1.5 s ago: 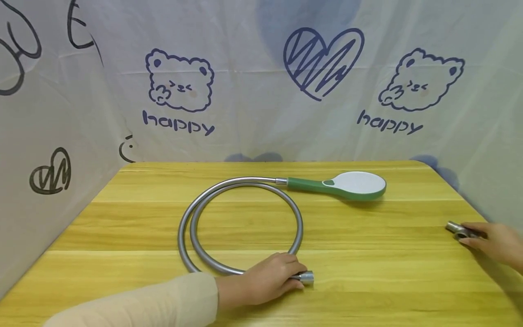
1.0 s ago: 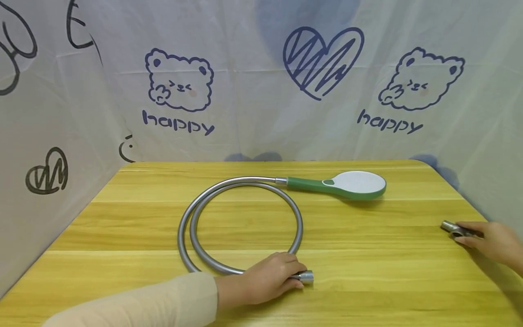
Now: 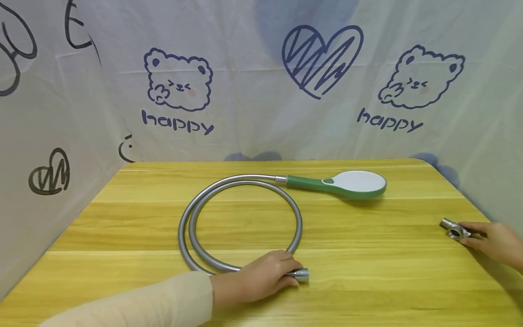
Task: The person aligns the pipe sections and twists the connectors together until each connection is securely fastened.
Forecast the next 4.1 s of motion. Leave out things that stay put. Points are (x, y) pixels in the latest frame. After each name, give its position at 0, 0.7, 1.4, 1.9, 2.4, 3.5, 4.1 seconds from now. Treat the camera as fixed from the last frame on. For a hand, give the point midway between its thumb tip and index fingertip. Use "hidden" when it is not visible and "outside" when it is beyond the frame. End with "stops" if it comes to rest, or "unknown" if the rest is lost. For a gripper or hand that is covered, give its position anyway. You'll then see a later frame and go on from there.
metal angle valve connector: (454, 229) (451, 229) (441, 227) (424, 224) (412, 223) (370, 232) (358, 239)
right hand: (449, 228) (446, 226) (434, 226) (419, 223) (407, 223) (367, 230) (354, 237)

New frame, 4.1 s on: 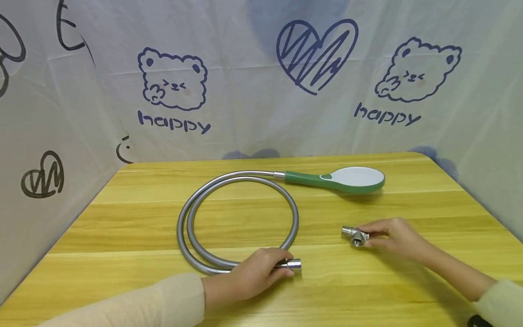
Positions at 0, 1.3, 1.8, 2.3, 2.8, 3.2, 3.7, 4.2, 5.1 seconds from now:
metal angle valve connector: (356, 235) (332, 248) (323, 255) (318, 257) stops
right hand: (353, 233) (329, 243) (321, 250) (316, 252) stops

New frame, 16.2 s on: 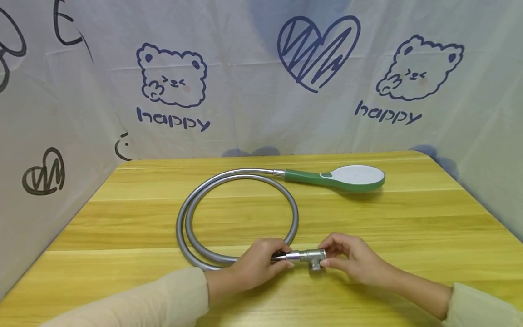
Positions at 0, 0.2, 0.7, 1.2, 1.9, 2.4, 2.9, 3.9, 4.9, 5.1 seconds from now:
metal angle valve connector: (313, 256) (313, 256) (313, 257) (313, 257) (313, 257) (313, 257) (312, 252) (311, 246) stops
right hand: (314, 252) (314, 251) (313, 248) (315, 249) (315, 253) (314, 253) (313, 248) (313, 244) (311, 241) (311, 240)

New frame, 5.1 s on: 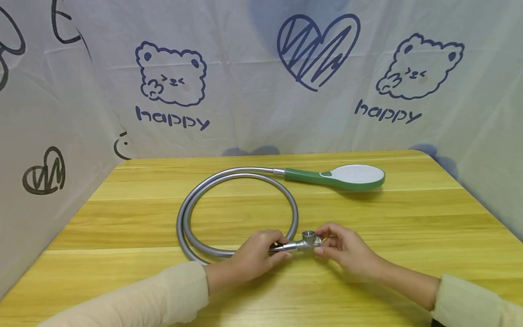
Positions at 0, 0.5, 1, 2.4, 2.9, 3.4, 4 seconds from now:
metal angle valve connector: (308, 243) (307, 243) (306, 245) (302, 251) (300, 253) stops
left hand: (287, 248) (286, 249) (285, 249) (280, 254) stops
right hand: (310, 239) (310, 241) (311, 245) (306, 250) stops

